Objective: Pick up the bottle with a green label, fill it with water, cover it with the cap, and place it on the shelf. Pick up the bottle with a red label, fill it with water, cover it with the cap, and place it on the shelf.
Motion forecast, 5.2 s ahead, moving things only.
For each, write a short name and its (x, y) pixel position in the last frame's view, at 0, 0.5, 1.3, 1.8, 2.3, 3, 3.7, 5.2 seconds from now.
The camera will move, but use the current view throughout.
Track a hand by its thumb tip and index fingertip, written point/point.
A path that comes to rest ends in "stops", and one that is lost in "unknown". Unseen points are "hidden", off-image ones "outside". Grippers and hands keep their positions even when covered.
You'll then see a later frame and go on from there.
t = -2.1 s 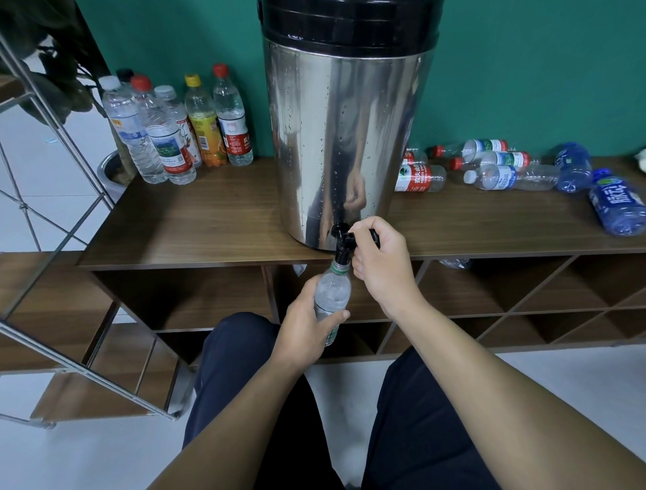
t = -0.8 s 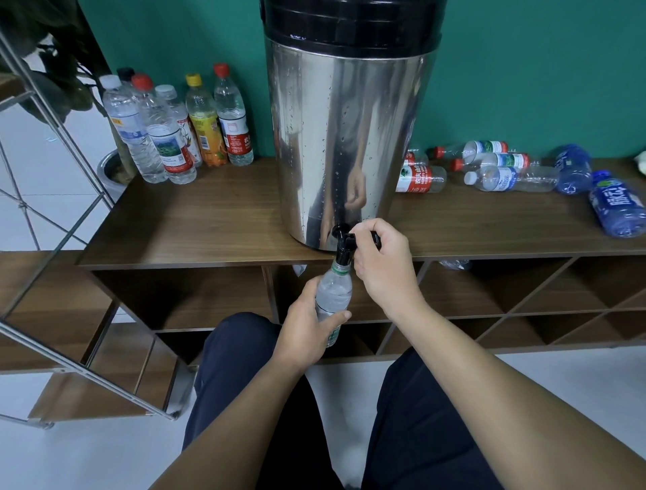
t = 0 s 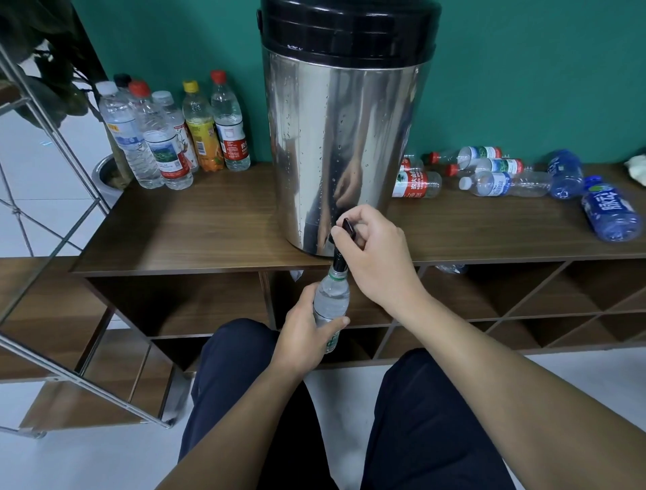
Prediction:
clear bottle with green label: (330, 307) (333, 307) (345, 309) (347, 309) (321, 286) (225, 228) (176, 190) (175, 189)
green bottle cap: hidden (391, 243) (389, 249) (368, 269) (332, 231) (200, 159) (148, 131) hidden
left hand: (345, 318)/(331, 284) (349, 320)/(333, 289) (362, 322)/(349, 289) (365, 325)/(353, 284) (339, 304)/(327, 254) (240, 235)/(218, 192) (194, 194)/(167, 166) (439, 190)/(425, 169)
right hand: (337, 229)/(342, 231) (389, 247)/(393, 239) (388, 254)/(389, 249) (370, 274)/(362, 260) (327, 241)/(339, 231) (195, 165)/(225, 161) (161, 142)/(155, 126) (462, 206)/(472, 184)

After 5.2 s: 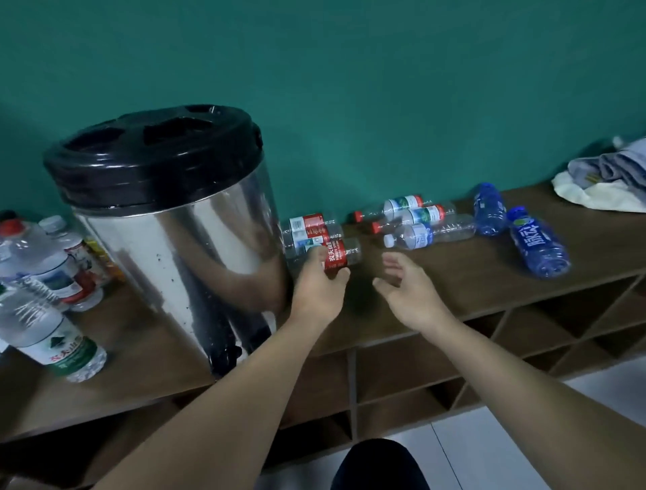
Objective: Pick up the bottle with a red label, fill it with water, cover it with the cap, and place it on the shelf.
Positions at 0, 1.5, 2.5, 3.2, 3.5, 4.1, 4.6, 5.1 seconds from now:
clear bottle with red label: (331, 255) (325, 296) (226, 429) (242, 451) (258, 441) (255, 433) (251, 425) (248, 421)
red bottle cap: hidden (306, 208) (203, 343) (238, 369) (264, 334) (308, 341) hidden hidden
left hand: (346, 268)/(329, 246) (346, 304)/(321, 271) (238, 451)/(203, 364) (250, 470)/(227, 394) (266, 471)/(247, 406) (262, 465)/(250, 422) (263, 443)/(242, 408) (258, 442)/(241, 403)
right hand: (373, 280)/(381, 252) (354, 307)/(335, 300) (193, 335)/(203, 351) (243, 372)/(221, 367) (270, 341)/(259, 324) (305, 350)/(307, 334) (197, 347)/(206, 363) (221, 344)/(209, 367)

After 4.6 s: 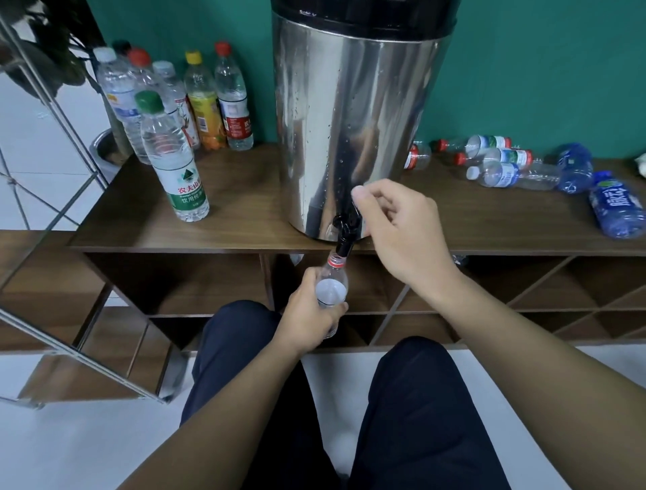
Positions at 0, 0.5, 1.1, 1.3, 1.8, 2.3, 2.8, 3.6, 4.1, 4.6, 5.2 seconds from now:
black dispenser tap lever: (352, 215) (350, 220) (362, 229) (360, 228) (367, 227) stops
right hand: (359, 190)/(355, 209) (362, 201)/(347, 218) (376, 216)/(361, 226) (357, 210)/(353, 230) (359, 212)/(360, 233) stops

